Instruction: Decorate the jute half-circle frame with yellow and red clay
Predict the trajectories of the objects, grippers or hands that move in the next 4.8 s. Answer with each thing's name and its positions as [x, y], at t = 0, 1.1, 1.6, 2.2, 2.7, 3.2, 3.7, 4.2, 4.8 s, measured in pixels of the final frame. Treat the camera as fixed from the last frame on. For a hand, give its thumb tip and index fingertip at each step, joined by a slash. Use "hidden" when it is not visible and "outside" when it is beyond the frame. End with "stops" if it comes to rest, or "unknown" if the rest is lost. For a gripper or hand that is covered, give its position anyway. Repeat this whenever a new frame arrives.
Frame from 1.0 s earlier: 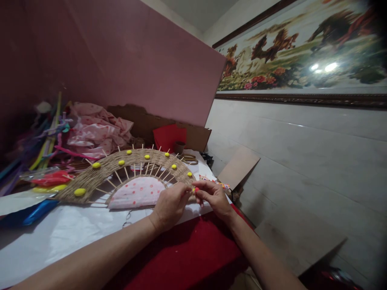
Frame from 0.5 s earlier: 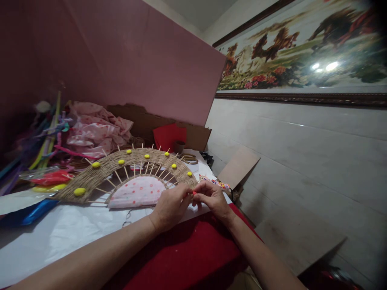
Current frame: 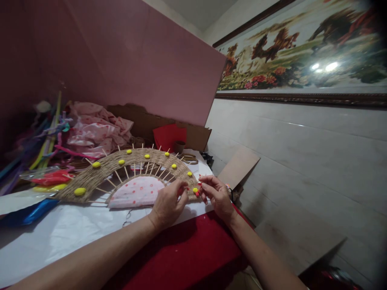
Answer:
small red clay piece: [200, 183] [203, 182] [204, 180] [204, 175] [201, 177] [199, 178] [202, 177] [203, 176] [199, 186]
left hand: [184, 191]/[188, 189] [184, 194]/[188, 198] stops
right hand: [202, 184]/[201, 182] [204, 181]/[202, 184] [204, 180]/[204, 180] [204, 174]/[202, 175] [201, 172]/[203, 171] [199, 180]/[199, 179] [202, 179]/[202, 178] [204, 177]/[203, 176] [199, 185]/[198, 185]

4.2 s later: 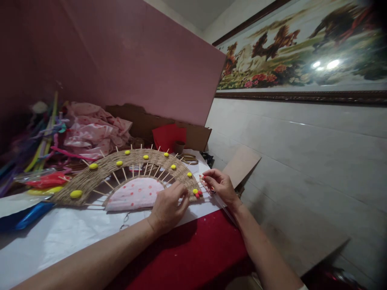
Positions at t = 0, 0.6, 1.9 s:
small red clay piece: [203, 177] [199, 187] [198, 187]
right hand: [204, 178]/[203, 177] [199, 186]/[198, 186] [206, 185]/[196, 185]

